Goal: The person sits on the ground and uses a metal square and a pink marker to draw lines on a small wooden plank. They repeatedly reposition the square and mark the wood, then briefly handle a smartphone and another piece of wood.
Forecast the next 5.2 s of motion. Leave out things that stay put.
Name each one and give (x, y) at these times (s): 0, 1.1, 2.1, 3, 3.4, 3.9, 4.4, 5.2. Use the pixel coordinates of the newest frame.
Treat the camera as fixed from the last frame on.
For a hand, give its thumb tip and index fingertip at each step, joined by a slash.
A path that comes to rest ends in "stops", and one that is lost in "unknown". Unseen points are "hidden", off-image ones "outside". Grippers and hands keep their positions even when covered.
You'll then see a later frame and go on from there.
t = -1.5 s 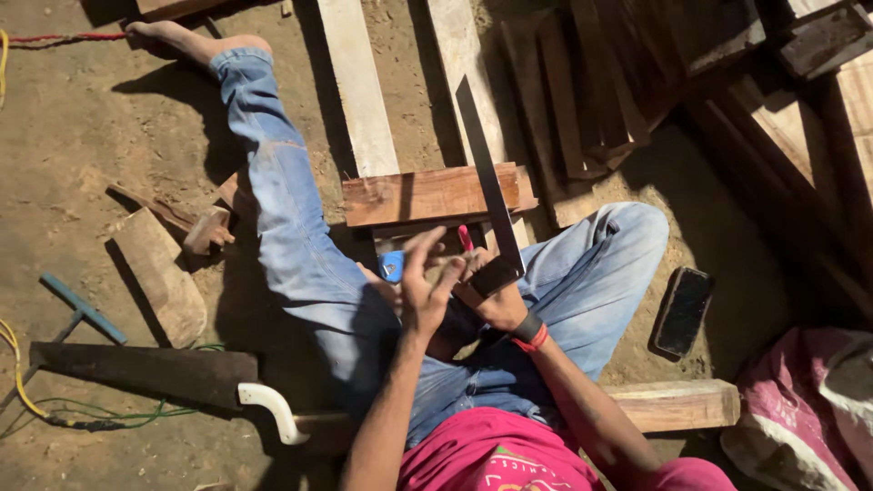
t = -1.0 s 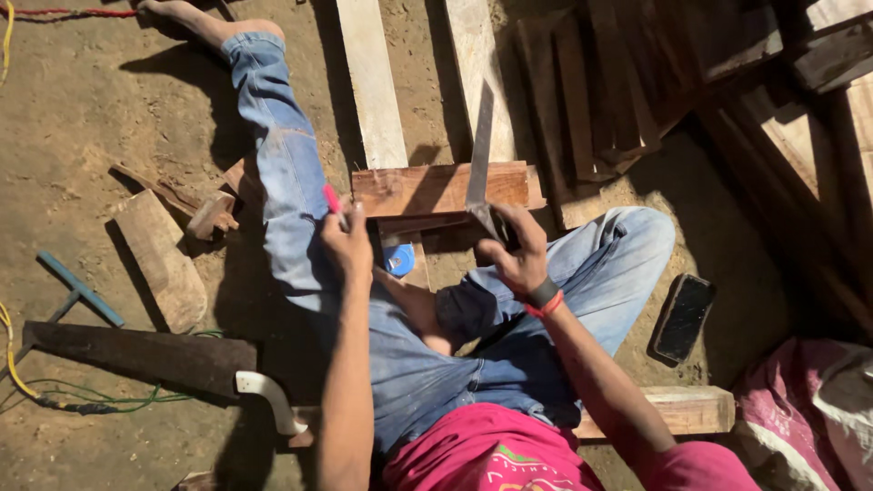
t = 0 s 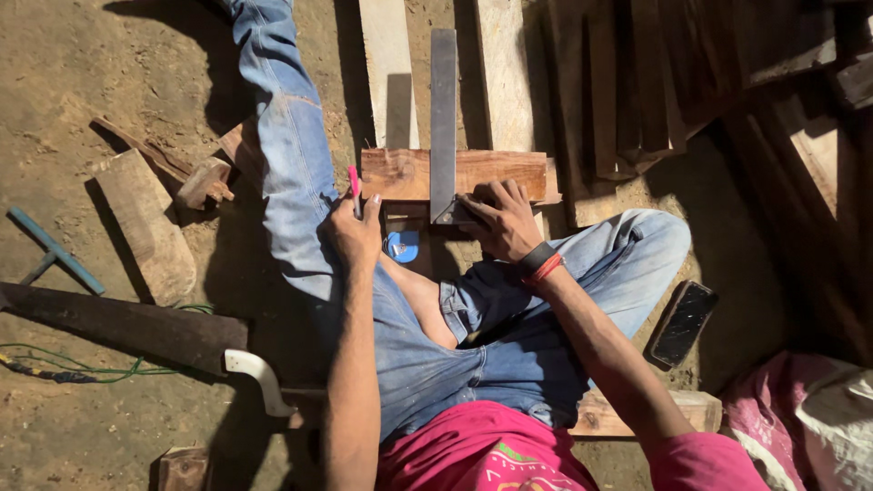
metal try square: (443, 142) (442, 140) (437, 141) (499, 139) (638, 160) (657, 157) (614, 149) (439, 157)
pink marker: (355, 188) (404, 161) (410, 209) (362, 171) (394, 189) (562, 40) (417, 149) (352, 238)
short reddish wooden plank: (454, 176) (454, 176) (454, 176) (452, 178) (464, 174) (605, 2) hidden hidden
left hand: (377, 193)/(362, 188) (423, 140)/(419, 133) (426, 196)/(417, 208) (394, 159)/(383, 130) (419, 215)/(410, 160) (626, 31)/outside (447, 126)/(429, 101) (372, 207)/(354, 183)
right hand: (466, 228)/(461, 195) (464, 226)/(458, 194) (461, 230)/(456, 201) (497, 232)/(505, 200) (584, 252)/(613, 226) (575, 247)/(605, 229) (558, 250)/(580, 224) (466, 233)/(461, 207)

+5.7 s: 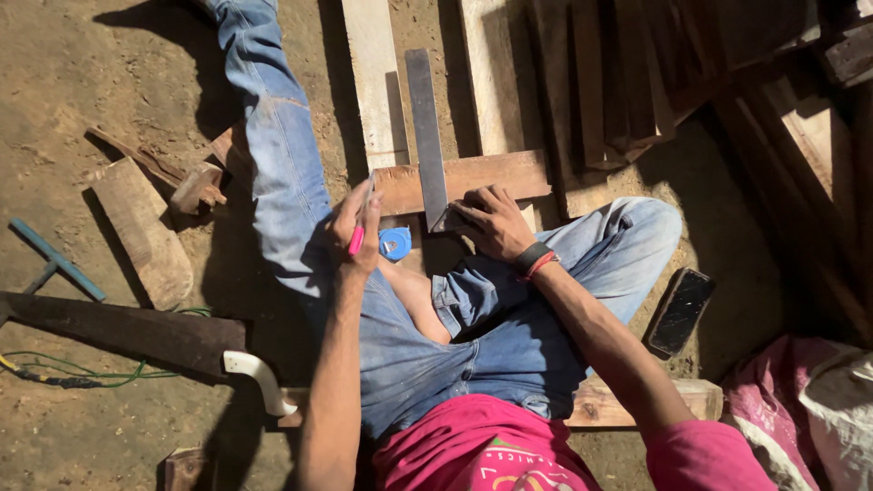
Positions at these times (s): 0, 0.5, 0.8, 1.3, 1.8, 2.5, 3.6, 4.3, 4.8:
metal try square: (428, 154) (428, 154) (427, 153) (426, 154) (424, 155) (430, 158) (438, 162) (456, 151) (457, 149)
pink marker: (359, 235) (398, 187) (408, 224) (402, 198) (394, 139) (375, 262) (560, 204) stops
left hand: (372, 200)/(366, 179) (415, 165)/(411, 155) (421, 203)/(419, 200) (419, 183)/(413, 191) (415, 146)/(412, 163) (396, 235)/(394, 220) (452, 257)/(445, 218) (438, 237)/(446, 206) (439, 237)/(446, 205)
right hand: (459, 231)/(452, 202) (458, 230)/(451, 202) (459, 230)/(450, 204) (458, 229)/(448, 202) (454, 230)/(446, 207) (456, 230)/(451, 198) (531, 218)/(525, 206) (548, 213)/(541, 202) (546, 214)/(540, 204)

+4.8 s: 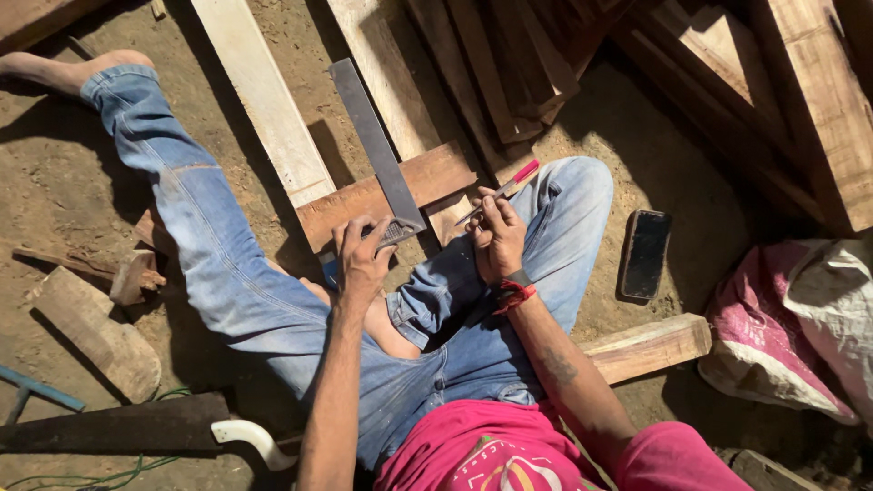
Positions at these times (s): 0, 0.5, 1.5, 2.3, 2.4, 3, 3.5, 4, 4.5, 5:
metal try square: (382, 161) (384, 161) (382, 156) (374, 168) (334, 169) (208, 230) (232, 208) (388, 134) stops
pink marker: (505, 188) (465, 191) (413, 125) (456, 155) (415, 159) (315, 186) (449, 120) (457, 150) (462, 144) (502, 130)
short reddish wooden plank: (386, 196) (386, 196) (386, 196) (386, 196) (386, 196) (383, 193) (371, 173) stops
left hand: (393, 251)/(389, 219) (393, 250)/(389, 218) (383, 248)/(385, 227) (386, 249)/(379, 221) (371, 255)/(353, 230) (306, 256)/(265, 255) (320, 257)/(284, 247) (388, 230)/(386, 198) stops
right hand: (489, 198)/(482, 188) (442, 184)/(439, 171) (402, 153)/(409, 149) (450, 183)/(448, 169) (433, 189)/(422, 163) (373, 218)/(309, 148) (447, 176)/(430, 99) (447, 170)/(461, 169) (447, 170)/(460, 174) (480, 154)/(469, 150)

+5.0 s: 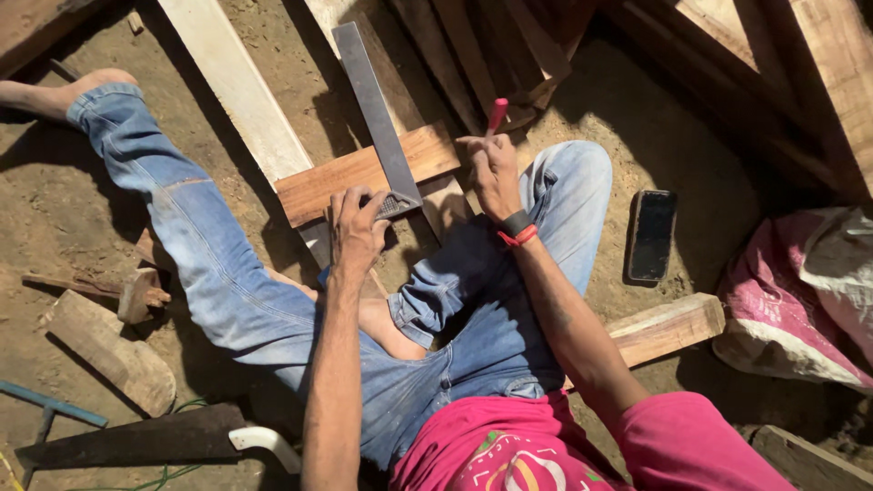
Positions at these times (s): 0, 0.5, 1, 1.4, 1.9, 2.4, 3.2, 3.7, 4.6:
metal try square: (382, 130) (382, 129) (384, 132) (384, 131) (383, 129) (354, 218) (390, 129) (355, 144) (351, 145)
pink marker: (495, 119) (481, 152) (438, 173) (424, 118) (460, 191) (367, 227) (282, 274) (289, 262) (279, 241)
left hand: (386, 226)/(385, 192) (389, 226)/(388, 192) (389, 225)/(388, 192) (385, 222)/(388, 192) (389, 224)/(388, 193) (406, 259)/(373, 236) (273, 274)/(295, 259) (296, 267)/(311, 255) (307, 235)/(315, 231)
right hand: (474, 146)/(463, 142) (444, 149)/(444, 139) (415, 171)/(412, 161) (402, 145)/(406, 136) (439, 207)/(434, 201) (391, 277)/(369, 230) (407, 214)/(407, 172) (405, 216)/(385, 186) (404, 215)/(380, 187)

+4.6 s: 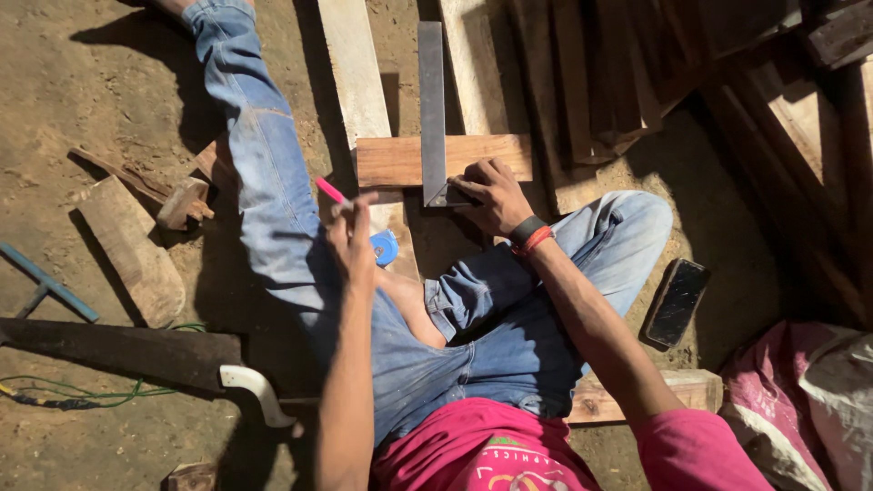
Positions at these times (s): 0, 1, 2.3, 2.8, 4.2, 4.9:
metal try square: (432, 128) (435, 127) (478, 131) (417, 173) (352, 179) (348, 180)
pink marker: (336, 195) (404, 175) (413, 215) (361, 228) (298, 236) (304, 233)
left hand: (365, 197)/(371, 197) (421, 169)/(414, 178) (432, 222)/(426, 237) (402, 232)/(399, 223) (349, 226)/(344, 228) (349, 226)/(350, 220)
right hand: (457, 209)/(446, 176) (453, 211)/(442, 178) (480, 220)/(484, 182) (460, 252)/(455, 207) (602, 183)/(645, 154) (651, 287)/(700, 288)

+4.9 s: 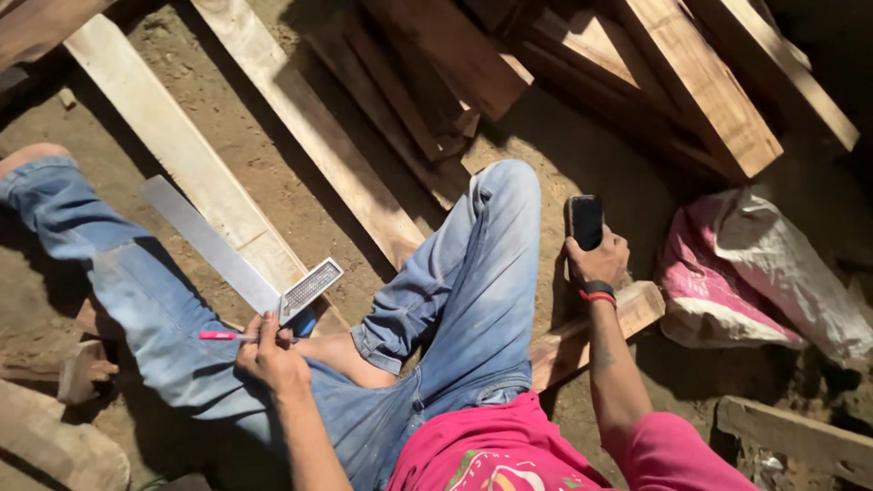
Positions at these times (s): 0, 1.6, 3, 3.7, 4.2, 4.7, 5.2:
metal try square: (239, 269) outside outside stops
pink marker: (225, 336) hidden outside hidden hidden hidden hidden
short reddish wooden plank: (457, 48) (457, 48) (457, 48) (443, 31) (388, 190) (337, 277) (317, 252)
wooden marking gauge: (78, 371) (78, 371) (78, 371) (86, 366) outside (271, 338) (288, 292)
left hand: (267, 308)/(267, 302) outside outside (93, 353)/(59, 348) outside (332, 358)/(266, 321) (354, 291)/(307, 272)
right hand: (564, 229)/(603, 212) (399, 317)/(372, 289) (474, 140)/(494, 77) (494, 77)/(521, 55) (451, 87)/(447, 69) (349, 157)/(329, 164) (348, 211)/(312, 222)

